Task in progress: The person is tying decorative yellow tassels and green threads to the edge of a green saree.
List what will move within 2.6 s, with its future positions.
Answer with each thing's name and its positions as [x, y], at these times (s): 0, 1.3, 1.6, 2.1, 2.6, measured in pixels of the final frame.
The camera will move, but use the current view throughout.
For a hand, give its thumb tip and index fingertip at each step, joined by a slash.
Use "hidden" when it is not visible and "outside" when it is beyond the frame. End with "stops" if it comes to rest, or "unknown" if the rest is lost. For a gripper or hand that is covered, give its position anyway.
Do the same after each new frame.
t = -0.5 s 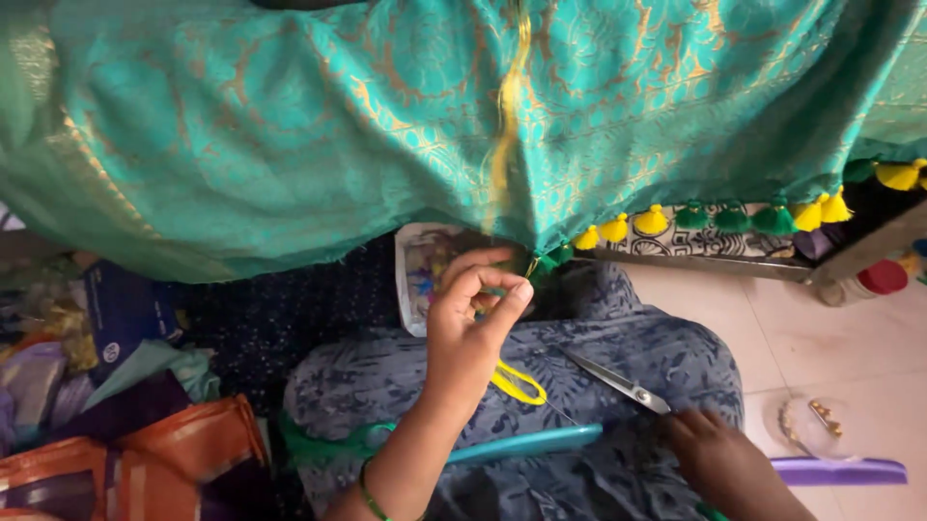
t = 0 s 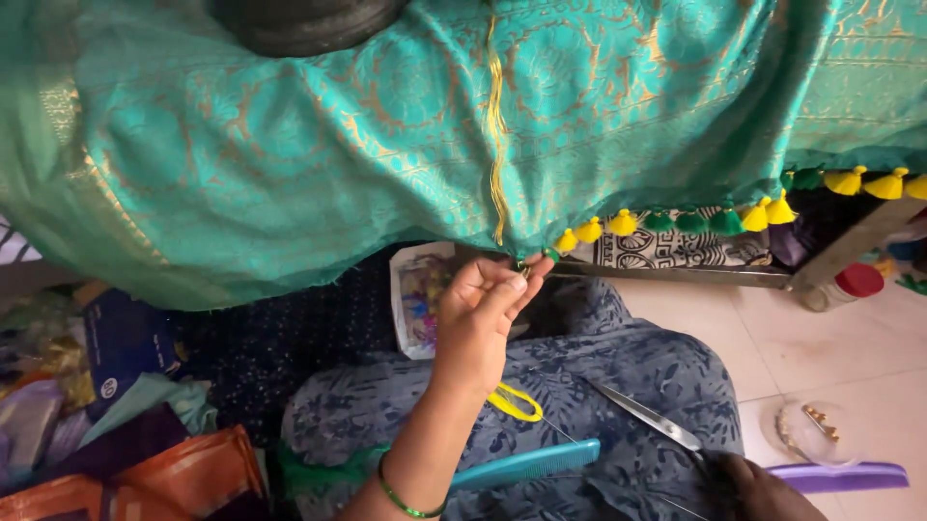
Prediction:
large metal scissors with black handles: [672, 430] [695, 305] [684, 273] [606, 248] [604, 253]
left hand: [519, 278]/[516, 278] [516, 230]/[525, 218] [517, 251]/[530, 246] [513, 257]/[530, 258] [517, 261]/[532, 258]
right hand: [730, 488]/[717, 452] [752, 393]/[771, 345] [732, 356]/[747, 292] [669, 327]/[694, 266] [662, 332]/[684, 275]

